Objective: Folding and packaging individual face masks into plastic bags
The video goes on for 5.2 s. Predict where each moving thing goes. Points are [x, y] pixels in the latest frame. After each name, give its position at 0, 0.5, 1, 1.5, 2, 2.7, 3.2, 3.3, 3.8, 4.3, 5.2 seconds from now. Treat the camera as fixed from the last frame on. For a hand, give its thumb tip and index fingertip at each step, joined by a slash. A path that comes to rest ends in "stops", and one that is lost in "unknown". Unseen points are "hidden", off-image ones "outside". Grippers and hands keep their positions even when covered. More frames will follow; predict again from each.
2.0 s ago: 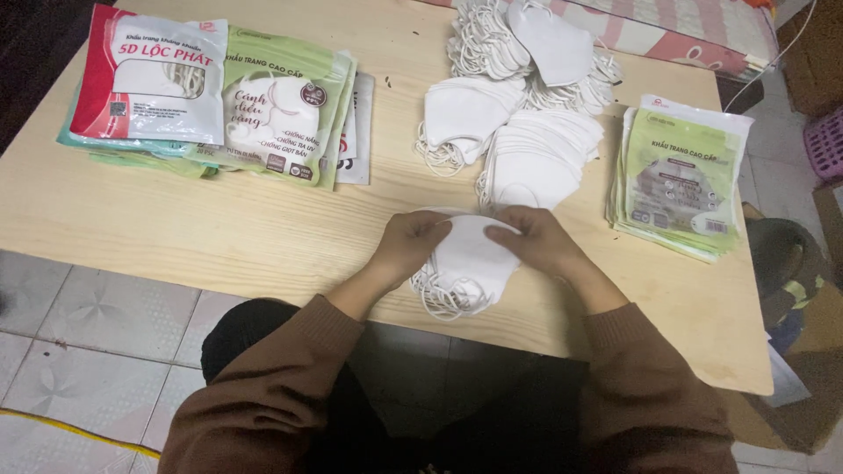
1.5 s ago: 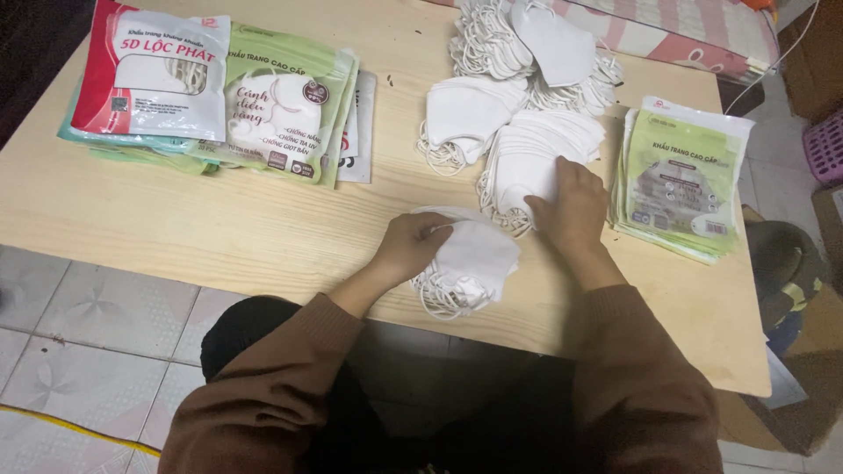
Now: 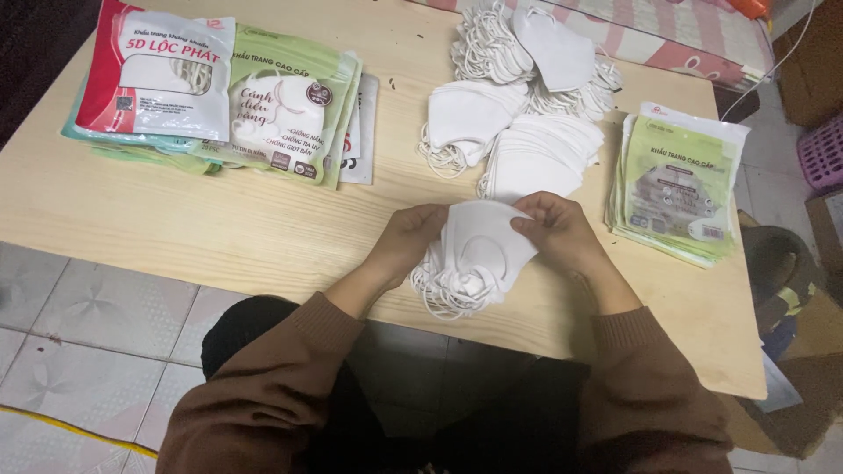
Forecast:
stack of white face masks: [448, 271] [448, 270] [464, 269] [465, 272] [501, 230] [518, 206] hidden hidden hidden hidden hidden
small stack of white face masks: hidden hidden hidden [431, 198] [434, 209] [459, 253] [458, 252] [456, 252] [444, 247] [454, 253] [458, 253]
white face mask: hidden hidden hidden hidden hidden hidden hidden [528, 210] [522, 229] [473, 243] [471, 247]
left hand: [444, 210]/[460, 208] [444, 221]/[454, 206] [450, 219]/[457, 213] [381, 171]/[386, 152] [402, 182]/[399, 158] [443, 237]/[442, 191] [440, 226]/[445, 213] [441, 225]/[443, 211] [441, 218]/[444, 209] stops
right hand: [515, 226]/[514, 212] [521, 215]/[519, 202] [498, 226]/[494, 218] [464, 261]/[482, 213] [497, 227]/[522, 185] [539, 203]/[550, 180] [544, 204]/[555, 183] [544, 198]/[552, 186] [547, 212]/[554, 190] [490, 225]/[488, 214] [481, 227]/[480, 219]

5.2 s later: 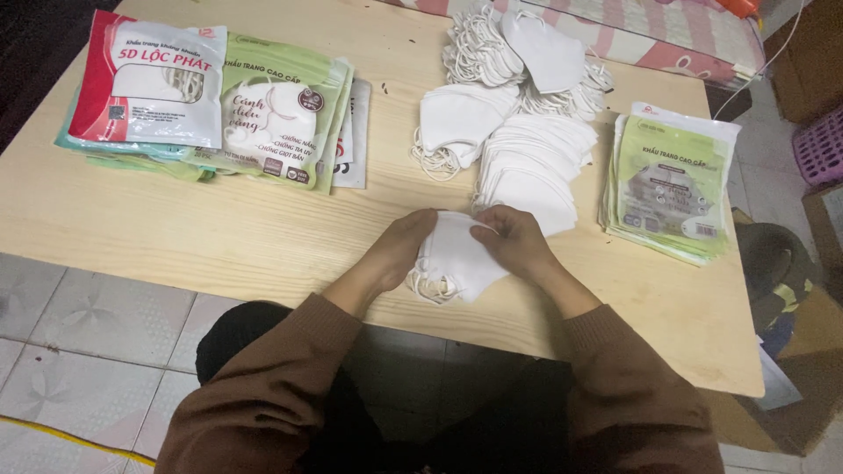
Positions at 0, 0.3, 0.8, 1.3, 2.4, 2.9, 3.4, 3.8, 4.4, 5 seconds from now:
white face mask: hidden hidden [524, 211] [533, 202] [465, 245] [488, 216] [461, 248] hidden hidden hidden
white face mask: hidden hidden hidden hidden hidden hidden hidden [521, 208] [522, 191] [465, 240]
left hand: [436, 216]/[443, 215] [442, 227]/[445, 213] [443, 227]/[445, 213] [436, 224]/[438, 211] [428, 212]/[434, 208] [433, 215]/[436, 210] [439, 214]/[446, 210] [437, 232]/[456, 224] [442, 235]/[453, 225] [439, 213]/[449, 218]
right hand: [476, 230]/[474, 222] [492, 214]/[492, 203] [539, 211]/[554, 186] [563, 189]/[576, 177] [484, 227]/[481, 215] [521, 200]/[523, 187] [468, 229]/[470, 214] [533, 219]/[555, 192] [551, 192]/[560, 182] [491, 217]/[488, 210]

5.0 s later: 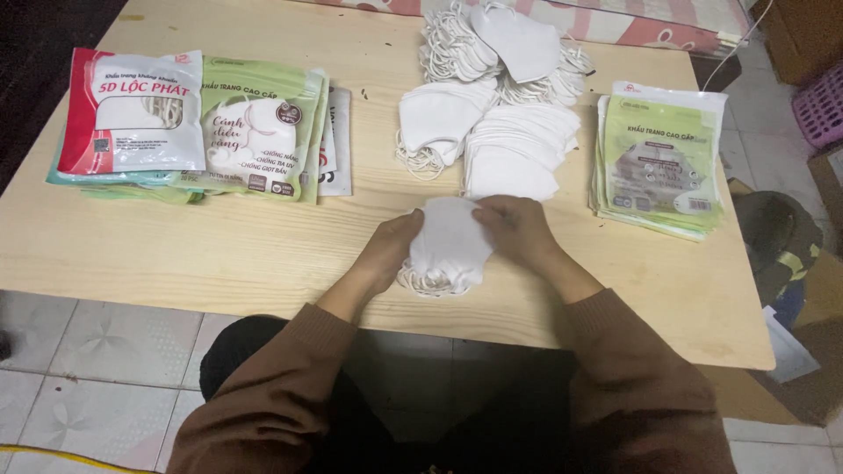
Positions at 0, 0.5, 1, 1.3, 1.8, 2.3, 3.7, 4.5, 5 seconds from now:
white face mask: hidden hidden [501, 188] [499, 189] [506, 187] [504, 194] [451, 243] hidden hidden
white face mask: hidden hidden hidden hidden hidden hidden hidden [509, 173] [447, 240]
right hand: [477, 211]/[473, 205] [471, 223]/[465, 218] [517, 201]/[540, 161] [523, 186]/[533, 179] [534, 178]/[534, 165] [519, 193]/[534, 171] [458, 224]/[462, 216] [536, 179]/[542, 167] [464, 239]/[462, 214]

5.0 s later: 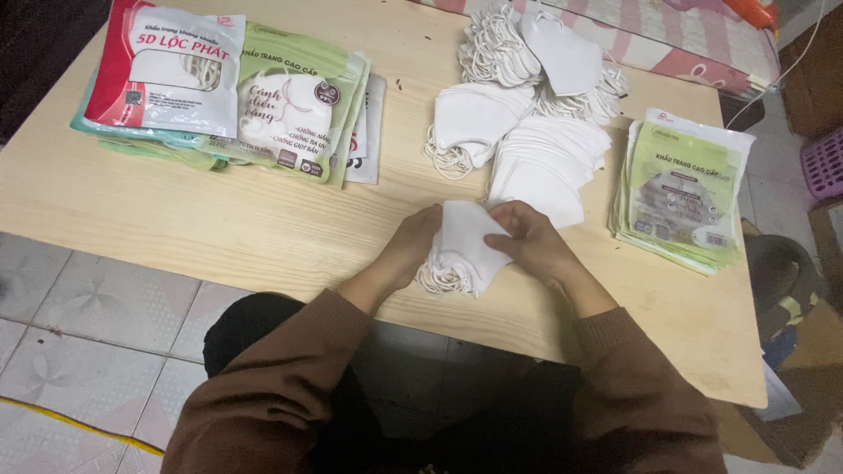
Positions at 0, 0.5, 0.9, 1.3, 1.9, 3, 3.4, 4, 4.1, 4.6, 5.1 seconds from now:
white face mask: hidden hidden [534, 201] [542, 191] [484, 248] hidden hidden hidden hidden hidden hidden
white face mask: hidden hidden hidden hidden hidden [518, 192] [523, 196] [477, 239] [473, 246] hidden hidden
left hand: [448, 206]/[453, 208] [452, 217]/[454, 210] [450, 219]/[453, 209] [445, 228]/[460, 216] [456, 213]/[460, 216] [450, 231]/[457, 216] [446, 232]/[461, 224] [454, 203]/[459, 220] [461, 220]/[456, 221] [458, 226]/[456, 225] [442, 224]/[458, 213]
right hand: [487, 241]/[487, 217] [522, 212]/[527, 192] [557, 208]/[572, 191] [577, 182]/[586, 177] [500, 223]/[502, 214] [537, 205]/[546, 190] [535, 209]/[550, 194] [493, 244]/[491, 227] [481, 253]/[482, 228] [544, 204]/[569, 173] [547, 199]/[548, 194]

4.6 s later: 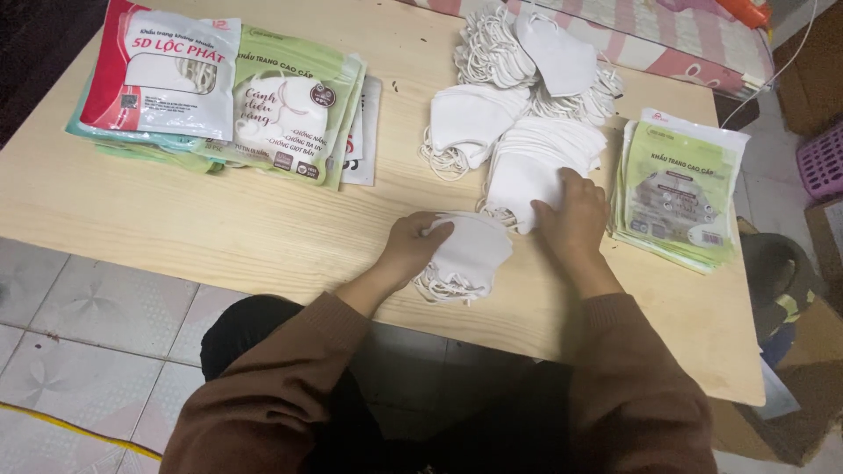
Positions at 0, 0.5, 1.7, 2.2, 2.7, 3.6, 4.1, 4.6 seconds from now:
white face mask: hidden hidden [528, 185] [521, 213] [484, 232] hidden hidden hidden
white face mask: hidden hidden hidden hidden hidden [522, 193] [472, 230] [403, 156]
left hand: [454, 226]/[452, 226] [439, 225]/[454, 214] [443, 214]/[445, 210] [429, 208]/[441, 209] [431, 202]/[447, 203] [436, 203]/[450, 197] [449, 208]/[456, 196] [361, 144]/[364, 132]
right hand: [540, 204]/[565, 173] [542, 199]/[543, 194] [549, 185]/[558, 177] [541, 202]/[542, 190] [521, 212]/[517, 201] [555, 183]/[551, 174] [497, 213]/[490, 209] [462, 253]/[473, 211]

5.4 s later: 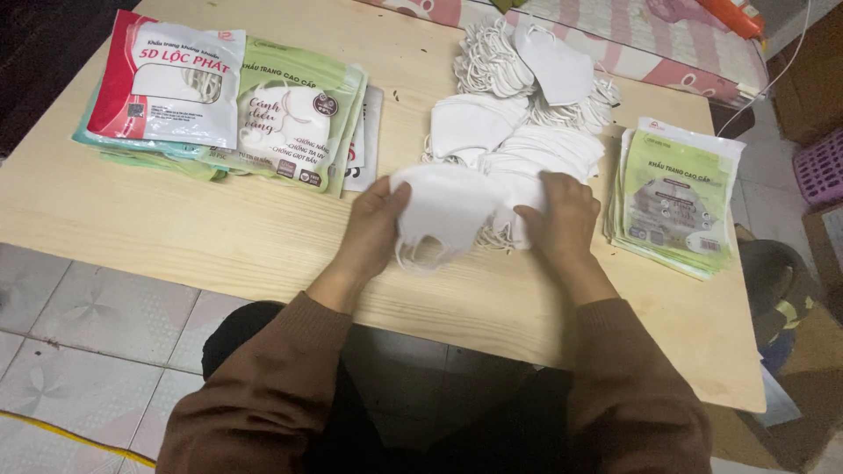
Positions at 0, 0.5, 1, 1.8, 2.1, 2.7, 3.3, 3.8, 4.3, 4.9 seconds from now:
white face mask: [443, 208] [447, 231] [434, 223] [438, 252] [433, 247] [456, 252] [457, 251] [453, 246] [445, 252] [453, 257]
white face mask: hidden [520, 202] [510, 226] [466, 242] [483, 246] hidden hidden hidden hidden hidden
white face mask: hidden hidden hidden hidden hidden hidden [513, 211] [544, 172] [468, 246] [461, 252]
left hand: [406, 186]/[414, 179] [421, 209]/[430, 200] [414, 198]/[425, 185] [438, 217]/[449, 207] [435, 214]/[446, 203] [442, 222]/[448, 211] [438, 222]/[447, 213] [432, 218]/[441, 209] [434, 215]/[440, 208] [451, 225]/[450, 213]
right hand: [523, 210]/[543, 174] [533, 197]/[546, 188] [540, 219]/[544, 192] [493, 225]/[492, 215] [504, 222]/[497, 212] [515, 203]/[513, 195] [536, 206]/[541, 193] [574, 179]/[584, 174] [479, 229]/[485, 229] [470, 235]/[475, 237]

